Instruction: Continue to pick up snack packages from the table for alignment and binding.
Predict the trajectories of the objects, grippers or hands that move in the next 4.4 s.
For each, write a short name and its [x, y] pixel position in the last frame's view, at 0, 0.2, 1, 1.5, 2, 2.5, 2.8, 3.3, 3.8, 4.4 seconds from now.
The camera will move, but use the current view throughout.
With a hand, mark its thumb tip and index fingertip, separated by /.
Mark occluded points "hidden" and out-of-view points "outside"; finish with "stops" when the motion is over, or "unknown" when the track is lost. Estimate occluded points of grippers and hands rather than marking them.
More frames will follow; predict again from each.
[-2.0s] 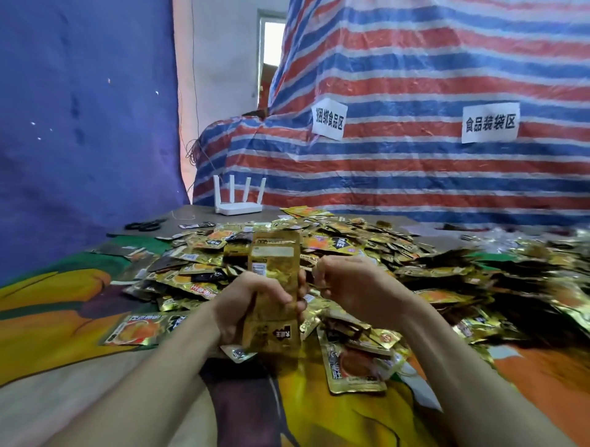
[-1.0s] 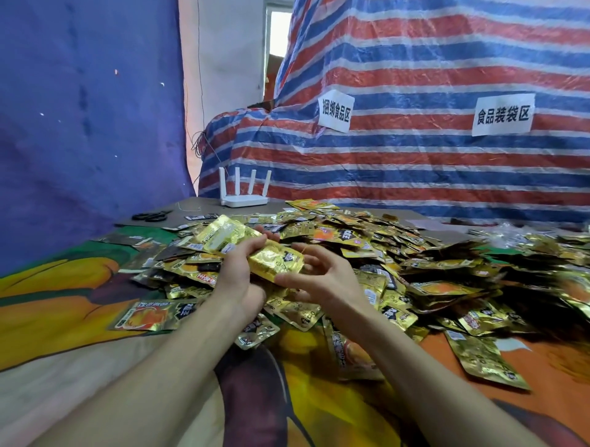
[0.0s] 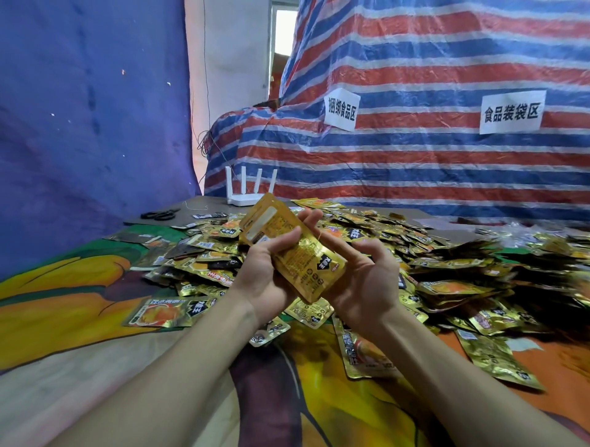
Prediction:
bundle of gold snack packets: [293, 247] [291, 245] [292, 247] [307, 263] [416, 238] [419, 280] stops
left hand: [303, 229]/[318, 211] [298, 223]/[312, 207] [302, 228]/[319, 218] [325, 254]/[326, 250] [304, 246]/[309, 249] [289, 254]/[294, 252] [285, 258]/[292, 258] [258, 287]/[252, 251] [251, 282]/[250, 258] [255, 229]/[260, 222]
right hand: [349, 242]/[310, 232] [351, 234]/[312, 233] [305, 261]/[294, 249] [295, 298]/[300, 255] [393, 249]/[406, 247] [338, 280]/[340, 268] [353, 288]/[361, 292] [312, 276]/[308, 242] [275, 289]/[283, 263] [295, 245]/[296, 242]

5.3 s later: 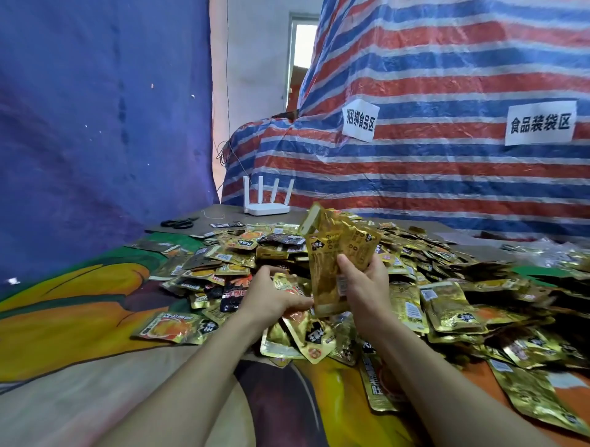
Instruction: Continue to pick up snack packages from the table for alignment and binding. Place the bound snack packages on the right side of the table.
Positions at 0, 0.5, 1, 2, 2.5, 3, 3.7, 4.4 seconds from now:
bundle of gold snack packets: [334, 263] [315, 274] [311, 276] [295, 273] [323, 284] [318, 286] [380, 330] [374, 330]
left hand: [312, 302]/[284, 274] [309, 273]/[293, 263] [315, 260]/[291, 262] [307, 242]/[292, 242] [328, 287]/[322, 254] [333, 294]/[332, 286] [406, 334]/[420, 319] [405, 345]/[406, 307]
right hand: [342, 254]/[347, 249] [325, 265]/[333, 250] [340, 251]/[348, 240] [301, 255]/[287, 251] [346, 244]/[315, 246] [338, 239]/[308, 255] [550, 330]/[536, 327] outside

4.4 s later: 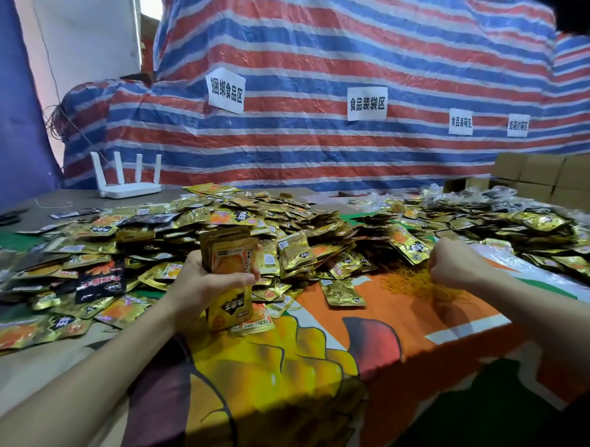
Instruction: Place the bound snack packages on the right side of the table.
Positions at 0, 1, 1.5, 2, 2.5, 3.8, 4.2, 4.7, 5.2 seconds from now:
bundle of gold snack packets: [230, 278] [200, 263] [172, 260] [176, 262] [168, 236] [276, 213] [301, 231] [307, 235] [307, 235]
left hand: [254, 282]/[255, 256] [220, 260]/[222, 249] [189, 251]/[201, 242] [193, 251]/[201, 244] [174, 218]/[190, 213] [200, 240]/[196, 239] [183, 232]/[189, 250] [151, 277]/[90, 235] [96, 277]/[97, 269]
right hand: [442, 271]/[437, 273] [223, 237]/[233, 224] [236, 231]/[233, 237] [223, 229]/[222, 212] [165, 270]/[188, 229] [270, 222]/[293, 210] [294, 228]/[317, 217] [181, 287]/[182, 259] [163, 283]/[184, 274]

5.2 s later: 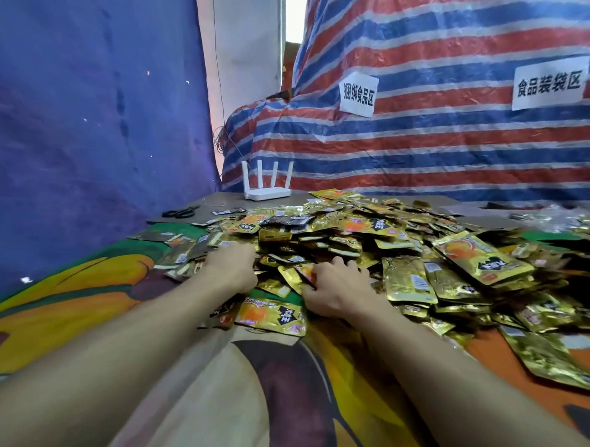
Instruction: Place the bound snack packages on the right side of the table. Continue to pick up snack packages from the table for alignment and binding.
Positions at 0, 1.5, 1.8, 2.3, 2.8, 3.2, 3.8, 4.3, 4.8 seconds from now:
bundle of gold snack packets: hidden [311, 231] [345, 263] [331, 262] [324, 272] [325, 268] [359, 283] [340, 279] [336, 280]
left hand: [242, 272]/[244, 264] [290, 222]/[272, 214] [335, 253]/[325, 263] [337, 269]/[328, 254] [346, 283]/[342, 260] [342, 281]/[344, 280] [374, 316]/[385, 285] [359, 315]/[366, 281] [355, 312]/[364, 277]
right hand: [298, 289]/[316, 282] [364, 255]/[369, 242] [371, 247]/[362, 233] [358, 219]/[328, 236] [343, 241]/[318, 254] [344, 243]/[335, 242] [584, 295]/[572, 295] outside outside

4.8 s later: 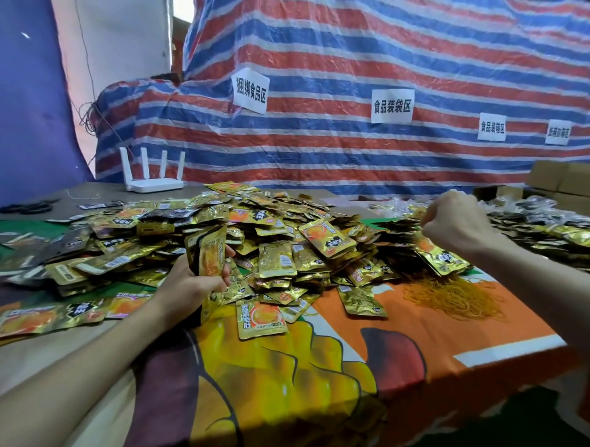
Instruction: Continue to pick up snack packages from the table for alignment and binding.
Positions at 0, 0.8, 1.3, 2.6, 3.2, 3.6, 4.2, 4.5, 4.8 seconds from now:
bundle of gold snack packets: [209, 265] [184, 252] [184, 254] [143, 232] [173, 240] [173, 244] [188, 247] [283, 215] [292, 243]
left hand: [225, 289]/[236, 259] [204, 266]/[212, 248] [198, 266]/[216, 244] [171, 221]/[176, 219] [181, 230]/[205, 217] [198, 237]/[205, 229] [188, 214]/[203, 232] [181, 220]/[192, 226] [173, 230]/[179, 232]
right hand: [430, 226]/[421, 229] [209, 259]/[202, 254] [217, 264]/[212, 257] [163, 258]/[178, 227] [215, 237]/[189, 229] [192, 245]/[190, 241] [190, 256]/[208, 244] [274, 211]/[289, 197] [289, 239]/[308, 237]

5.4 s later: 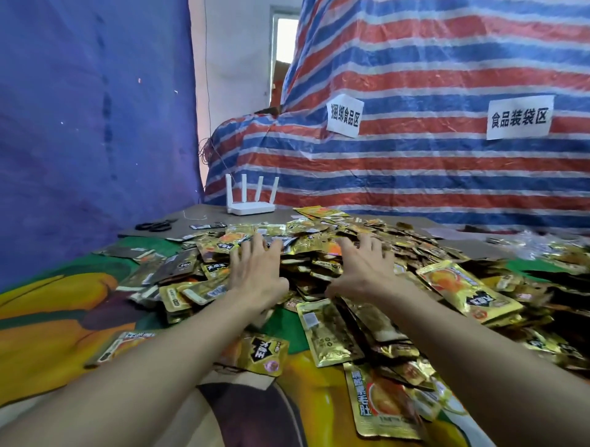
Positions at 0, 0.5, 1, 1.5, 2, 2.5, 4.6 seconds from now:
bundle of gold snack packets: hidden [309, 248] [313, 237] [308, 225] [312, 255] [306, 260] [302, 313]
left hand: [278, 279]/[279, 243] [291, 263]/[299, 237] [288, 236]/[296, 229] [252, 201]/[258, 194] [259, 247]/[270, 239] [265, 241]/[272, 240] [324, 318]/[331, 297]
right hand: [330, 290]/[338, 242] [331, 271]/[334, 260] [350, 251]/[340, 255] [374, 211]/[371, 217] [371, 236]/[374, 238] [348, 241]/[347, 245] [335, 260]/[299, 263]

